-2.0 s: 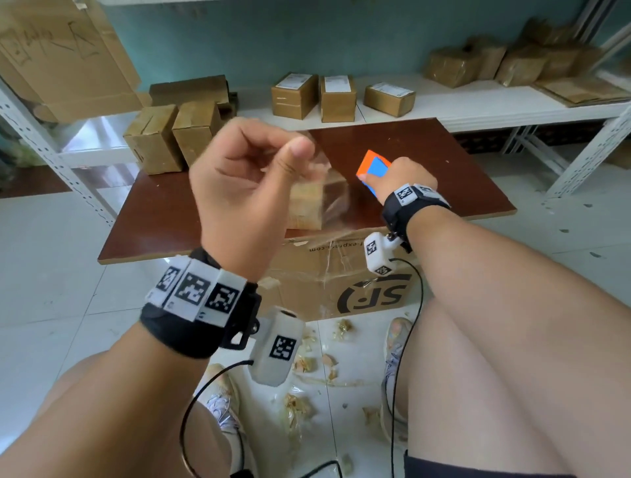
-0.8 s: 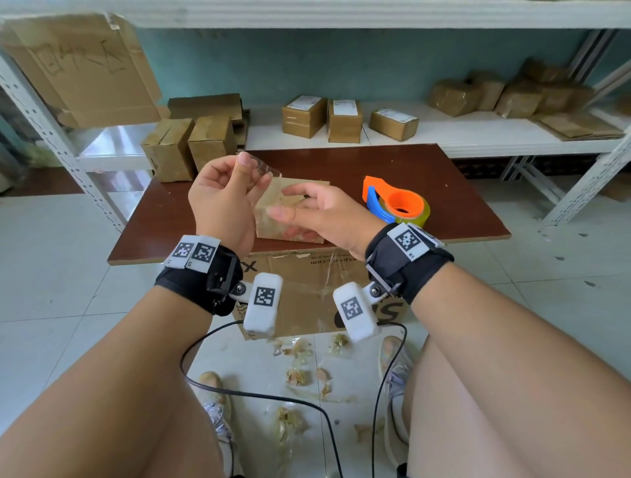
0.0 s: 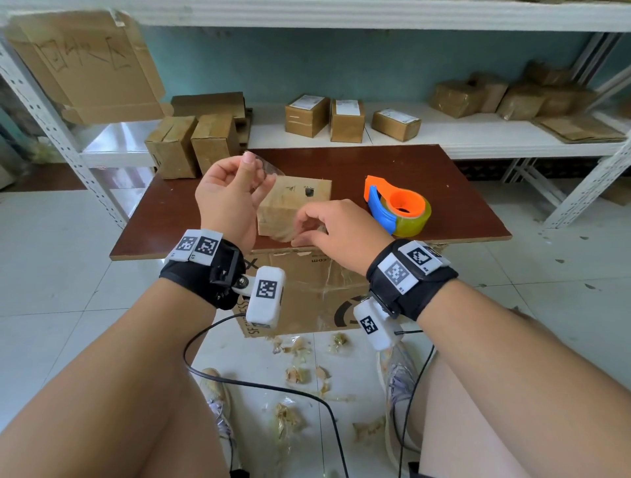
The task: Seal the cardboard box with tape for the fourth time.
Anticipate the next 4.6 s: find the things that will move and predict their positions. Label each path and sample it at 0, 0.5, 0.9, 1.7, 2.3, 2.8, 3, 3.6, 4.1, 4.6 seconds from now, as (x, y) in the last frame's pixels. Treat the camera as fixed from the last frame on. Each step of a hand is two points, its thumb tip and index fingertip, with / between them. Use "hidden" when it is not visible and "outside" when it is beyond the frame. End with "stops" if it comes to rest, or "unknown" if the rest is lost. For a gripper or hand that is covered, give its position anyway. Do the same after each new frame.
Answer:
strip of clear tape: (276, 192) (272, 206) (272, 213) (284, 215) (285, 217) (288, 214) (285, 217) (293, 196) (312, 193) (318, 192)
left hand: (249, 158)/(251, 166) (235, 166)/(242, 173) (242, 182)/(245, 185) (264, 176)/(268, 185) (263, 177)/(268, 186) (268, 186)/(273, 194) (272, 190)/(280, 208) (274, 175)/(277, 183) (282, 180)/(270, 184) (284, 168)/(321, 188)
right hand: (294, 240)/(299, 234) (278, 249)/(290, 238) (275, 252)/(300, 245) (291, 244)/(302, 237) (295, 228)/(288, 222) (294, 226)/(290, 219) (291, 229)/(284, 222) (304, 203)/(313, 214) (345, 157)/(341, 180) (344, 155)/(317, 173)

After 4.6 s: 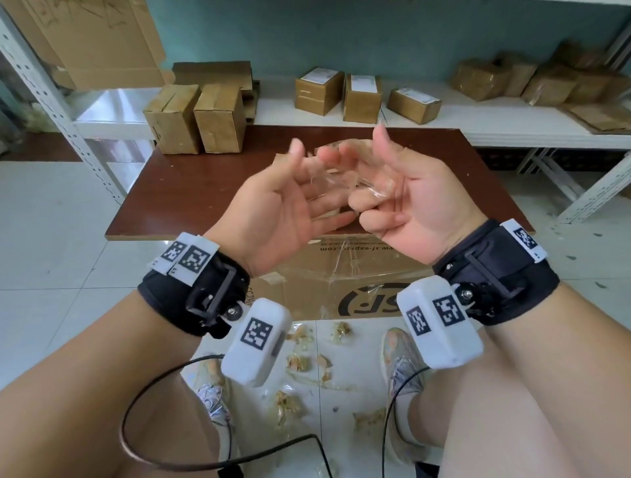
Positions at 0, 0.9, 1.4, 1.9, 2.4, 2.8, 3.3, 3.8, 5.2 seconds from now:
strip of clear tape: (340, 177) (360, 213) (364, 210) (348, 251) (306, 220) (294, 236) (280, 208) (297, 217) (308, 158)
left hand: (302, 147)/(343, 172) (345, 196)/(351, 205) (340, 183)/(338, 197) (331, 254)/(330, 224) (272, 219)/(267, 182) (320, 220)/(316, 201) (268, 156)/(263, 143) (262, 231)/(253, 211) (246, 159)/(245, 161)
right hand: (375, 134)/(342, 154) (363, 164)/(383, 187) (366, 186)/(399, 213) (362, 263)/(383, 267) (380, 214)/(400, 221) (312, 246)/(305, 201) (300, 253)/(302, 251) (335, 208)/(355, 212) (372, 144)/(374, 151)

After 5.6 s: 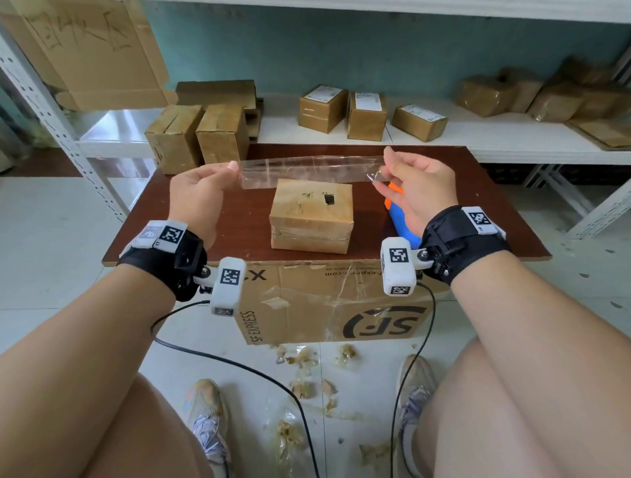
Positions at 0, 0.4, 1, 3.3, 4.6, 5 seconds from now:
small cardboard box: (312, 216) (312, 216) (312, 216) (312, 216) (325, 226) (320, 221)
strip of clear tape: (311, 171) (312, 193) (317, 187) (317, 194) hidden hidden
left hand: (236, 167)/(242, 182) (253, 190)/(255, 195) (250, 183)/(252, 190) (276, 223)/(275, 239) (308, 199)/(291, 183) (315, 196)/(283, 178)
right hand: (384, 157)/(385, 163) (377, 185)/(374, 188) (381, 172)/(386, 179) (361, 220)/(358, 225) (308, 211)/(336, 212) (324, 198)/(348, 187)

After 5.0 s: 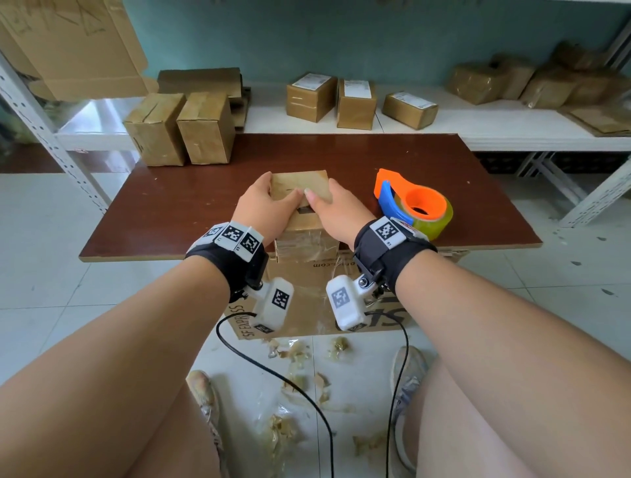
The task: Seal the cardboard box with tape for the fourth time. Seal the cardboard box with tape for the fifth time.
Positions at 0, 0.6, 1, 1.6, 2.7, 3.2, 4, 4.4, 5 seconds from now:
small cardboard box: (304, 210) (312, 211) (314, 211) (314, 208) (294, 258) stops
orange and blue tape dispenser: (414, 203) (413, 193) (405, 198) (388, 162) hidden (322, 240) (322, 254) (303, 261) (386, 241)
left hand: (299, 185)/(267, 167) (327, 200)/(277, 181) (324, 253)/(310, 205) (344, 240)/(314, 199) (284, 158)/(291, 168) (280, 167)/(292, 172) (287, 174)/(296, 183) (273, 179)/(277, 182) (143, 158)/(146, 161)
right hand: (309, 186)/(335, 176) (381, 211)/(407, 226) (394, 206)/(404, 222) (388, 140)/(410, 173) (338, 184)/(368, 221) (332, 188)/(361, 216) (333, 192)/(360, 221) (316, 204)/(358, 224) (381, 216)/(412, 226)

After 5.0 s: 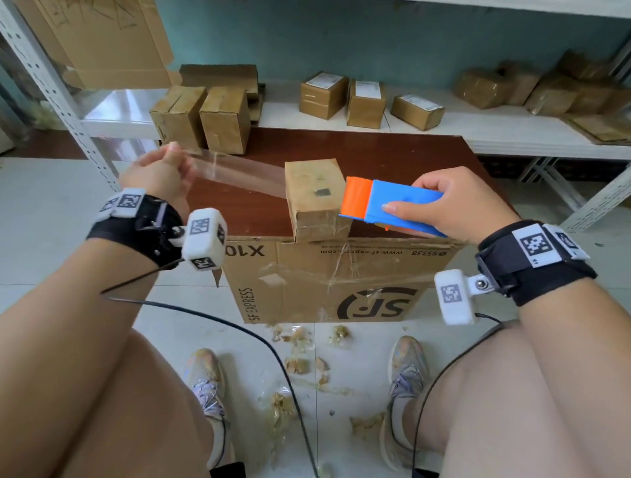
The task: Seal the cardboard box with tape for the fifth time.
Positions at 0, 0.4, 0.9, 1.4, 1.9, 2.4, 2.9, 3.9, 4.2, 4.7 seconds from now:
orange and blue tape dispenser: (392, 206) (424, 191) (408, 187) (419, 179) stops
strip of clear tape: (261, 177) (284, 152) (356, 170) (303, 219) (303, 185) (268, 183) (279, 174) (287, 161) (282, 171) (284, 162)
left hand: (176, 143)/(176, 147) (180, 118)/(185, 120) (340, 160)/(337, 157) (314, 151)/(318, 152) (288, 123)/(292, 132) (228, 103)/(235, 106) (192, 123)/(193, 130) (207, 151)/(201, 151) (203, 153)/(196, 158) (201, 158)/(194, 153)
right hand: (386, 202)/(414, 214) (418, 187)/(444, 202) (404, 178)/(431, 196) (354, 138)/(352, 181) (308, 216)/(292, 218) (297, 245)/(294, 234) (368, 210)/(368, 207) (358, 154)/(360, 160) (346, 161)/(349, 167) (357, 154)/(358, 160)

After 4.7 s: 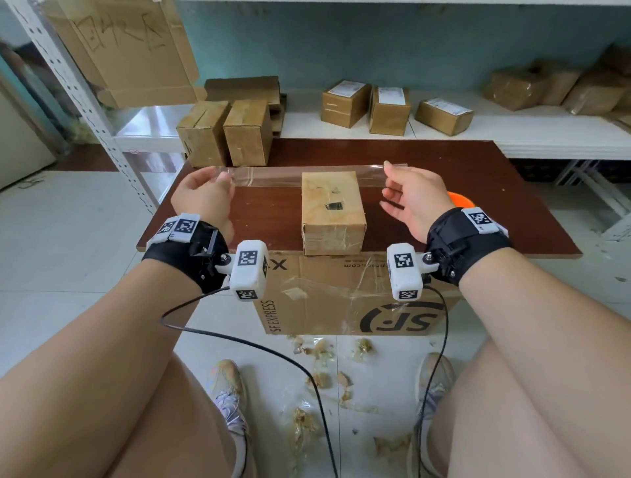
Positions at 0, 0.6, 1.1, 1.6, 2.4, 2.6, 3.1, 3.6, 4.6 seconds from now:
strip of clear tape: (308, 176) (324, 184) (331, 175) (323, 188) stops
left hand: (224, 174)/(218, 169) (249, 176)/(240, 176) (252, 168)/(247, 169) (245, 178)/(246, 186) (248, 181)/(245, 191) (249, 182)/(245, 192) (254, 192)/(249, 200) (263, 207)/(259, 207) (274, 214)/(280, 219)
right hand: (383, 166)/(384, 173) (396, 175)/(393, 182) (404, 167)/(408, 175) (397, 173)/(403, 183) (397, 173)/(403, 183) (398, 175)/(404, 185) (395, 188)/(398, 197) (393, 195)/(396, 204) (366, 208)/(373, 219)

